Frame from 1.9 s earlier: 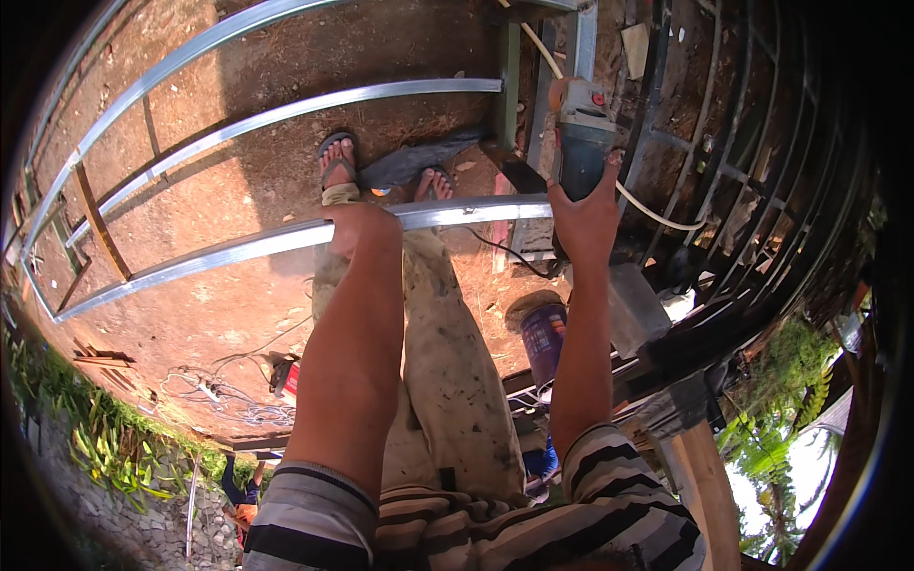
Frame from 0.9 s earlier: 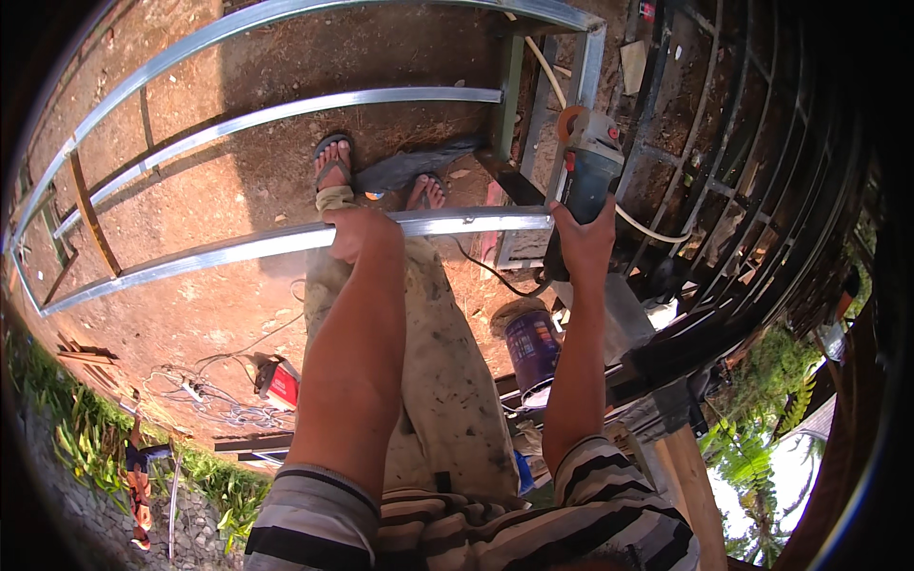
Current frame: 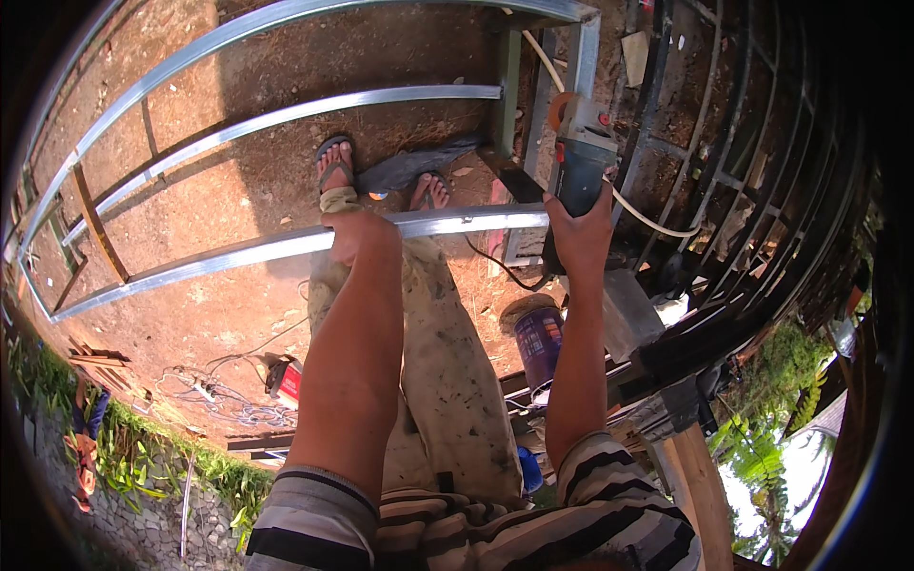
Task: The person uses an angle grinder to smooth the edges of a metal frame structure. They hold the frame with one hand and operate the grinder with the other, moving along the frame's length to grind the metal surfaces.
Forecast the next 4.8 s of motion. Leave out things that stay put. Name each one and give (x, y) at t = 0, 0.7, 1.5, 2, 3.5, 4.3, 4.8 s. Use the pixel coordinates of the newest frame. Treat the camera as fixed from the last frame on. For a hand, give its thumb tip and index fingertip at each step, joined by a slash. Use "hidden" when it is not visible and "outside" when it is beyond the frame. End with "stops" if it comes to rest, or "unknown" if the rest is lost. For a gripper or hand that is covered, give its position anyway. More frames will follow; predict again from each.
blue and grey angle grinder: (583, 158) (602, 106) (608, 75) (597, 61) (535, 47) (525, 60) (538, 77)
left hand: (323, 219)/(354, 230) (323, 220)/(349, 231) (326, 220)/(341, 245) (326, 226)/(347, 249) (331, 225)/(353, 245) (334, 227)/(349, 253) (327, 226)/(345, 250)
right hand: (551, 195)/(591, 183) (567, 139)/(605, 136) (573, 101)/(613, 103) (562, 86)/(607, 88) (509, 94)/(555, 73) (502, 111)/(548, 87) (521, 130)/(561, 101)

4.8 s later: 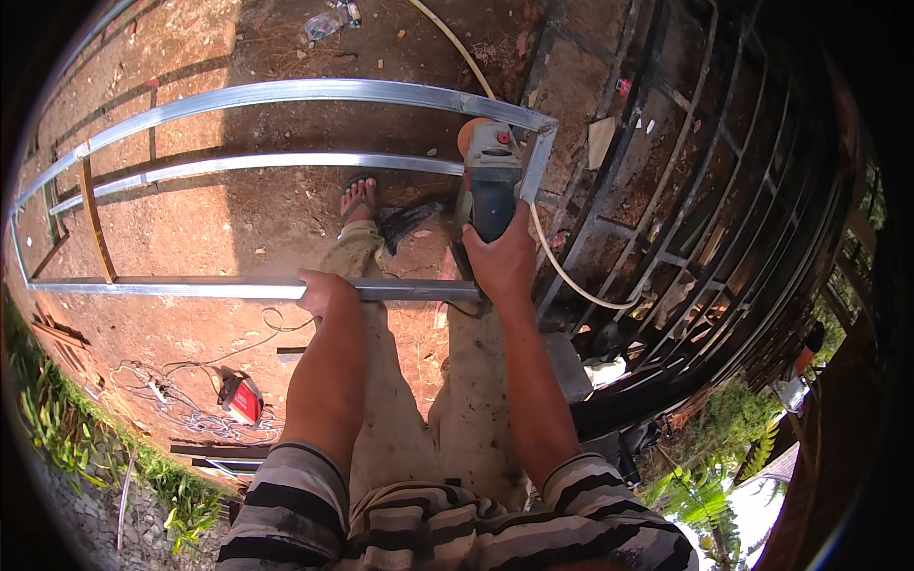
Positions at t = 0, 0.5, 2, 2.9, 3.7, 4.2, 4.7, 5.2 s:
blue and grey angle grinder: (491, 183) (478, 164) (565, 184) (565, 169) (555, 175) stops
right hand: (468, 228)/(507, 204) (459, 211)/(496, 188) (532, 205)/(567, 204) (532, 195)/(571, 189) (528, 207)/(564, 199) stops

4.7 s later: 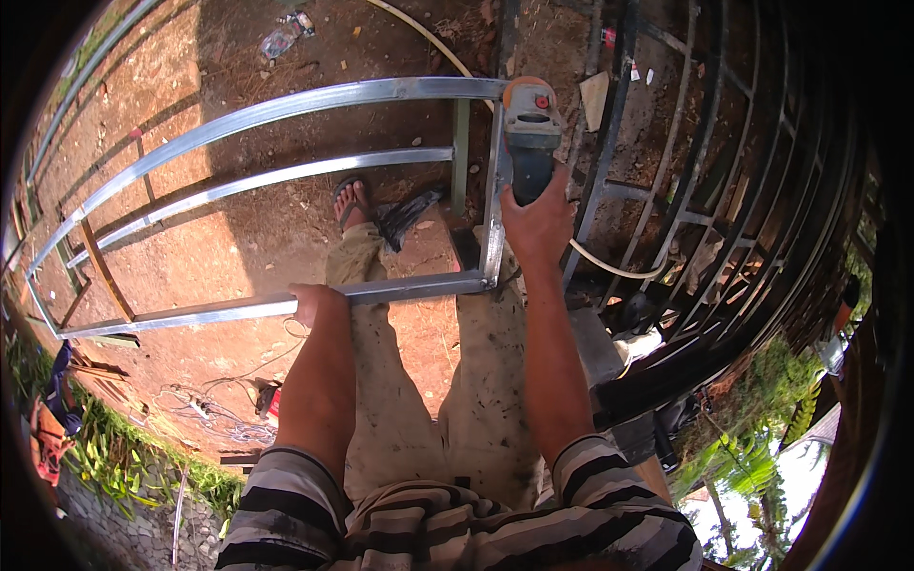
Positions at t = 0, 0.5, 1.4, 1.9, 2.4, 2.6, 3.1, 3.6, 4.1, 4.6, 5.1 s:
blue and grey angle grinder: (531, 147) (530, 149) (535, 154) (513, 167) (507, 164) (514, 164) (542, 146) (548, 142) (542, 142) (553, 140) (552, 127)
right hand: (507, 186)/(550, 164) (511, 191)/(551, 164) (513, 197)/(553, 173) (496, 214)/(538, 186) (488, 214)/(536, 182) (489, 214)/(540, 186) (511, 191)/(560, 170) (516, 185)/(564, 167) (512, 188)/(558, 169) (522, 183)/(570, 165) (525, 171)/(570, 153)

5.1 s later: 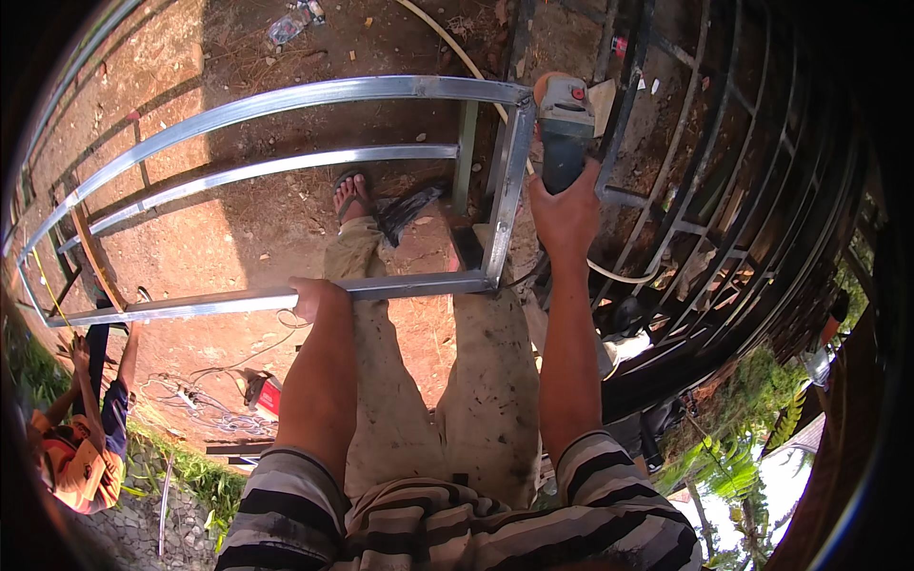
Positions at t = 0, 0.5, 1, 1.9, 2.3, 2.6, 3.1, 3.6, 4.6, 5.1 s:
blue and grey angle grinder: (564, 136) (565, 143) (565, 133) (554, 138) (559, 142) (559, 140) (560, 142) (555, 145) (547, 158) (546, 162)
right hand: (535, 177)/(580, 162) (536, 182)/(579, 168) (536, 172)/(576, 159) (529, 180)/(569, 162) (530, 183)/(576, 163) (534, 183)/(575, 163) (538, 186)/(577, 162) (539, 190)/(574, 166) (528, 204)/(565, 184) (523, 208)/(563, 185)

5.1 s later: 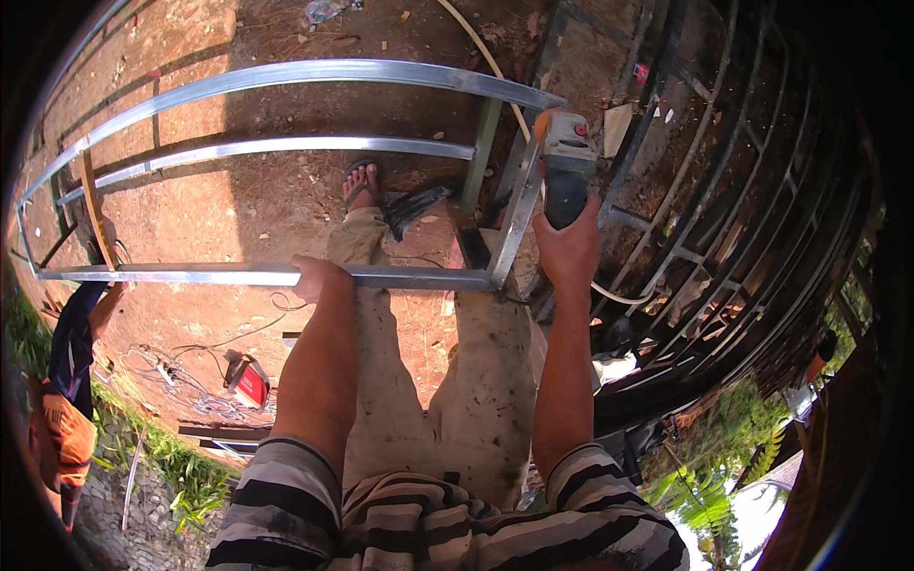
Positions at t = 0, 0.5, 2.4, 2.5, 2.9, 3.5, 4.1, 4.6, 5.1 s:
blue and grey angle grinder: (567, 171) (578, 158) (591, 155) (591, 154) (590, 156) (575, 162) (570, 166) (554, 225) (541, 243)
right hand: (540, 213)/(580, 195) (550, 201)/(591, 186) (561, 194)/(602, 182) (562, 194)/(603, 182) (559, 191)/(594, 183) (544, 200)/(587, 188) (540, 204)/(583, 190) (522, 253)/(565, 239) (507, 268)/(549, 259)

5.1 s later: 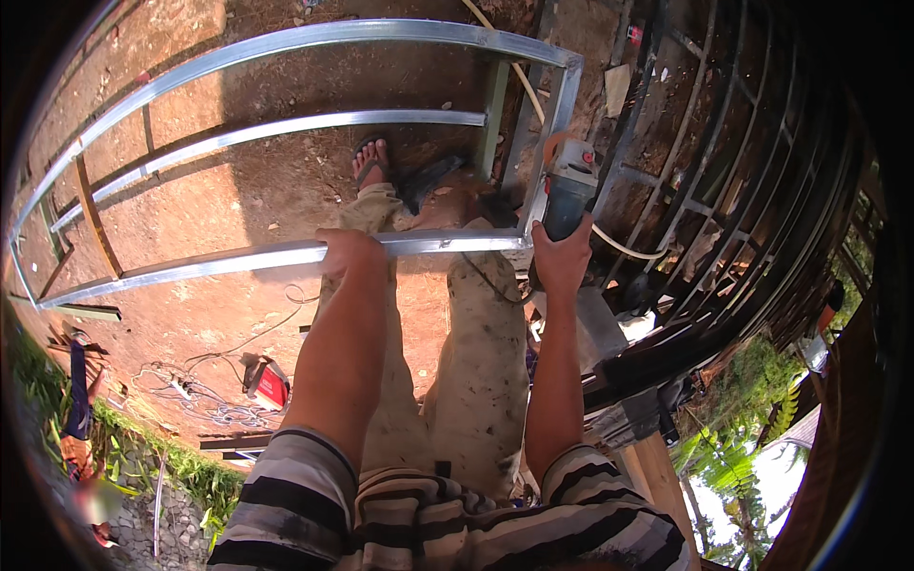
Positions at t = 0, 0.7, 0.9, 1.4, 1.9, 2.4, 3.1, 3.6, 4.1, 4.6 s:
blue and grey angle grinder: (568, 194) (560, 189) (567, 215) (495, 290) (472, 272) (481, 263) (486, 268) (480, 256) (485, 253) (473, 254)
left hand: (316, 233)/(333, 249) (310, 227)/(333, 236) (313, 225)/(338, 228) (327, 230)/(321, 213) (326, 352)/(302, 336) (351, 377)/(341, 355) (354, 364)/(349, 350) (352, 366)/(351, 349) (350, 366)/(346, 350) (355, 365)/(352, 342)
right hand: (539, 222)/(577, 210) (530, 217)/(565, 208) (534, 239)/(571, 232) (469, 294)/(483, 293) (452, 284)/(456, 274) (464, 280)/(466, 260) (476, 285)/(471, 261) (465, 271)/(463, 253) (470, 273)/(470, 250) (465, 267)/(464, 249)

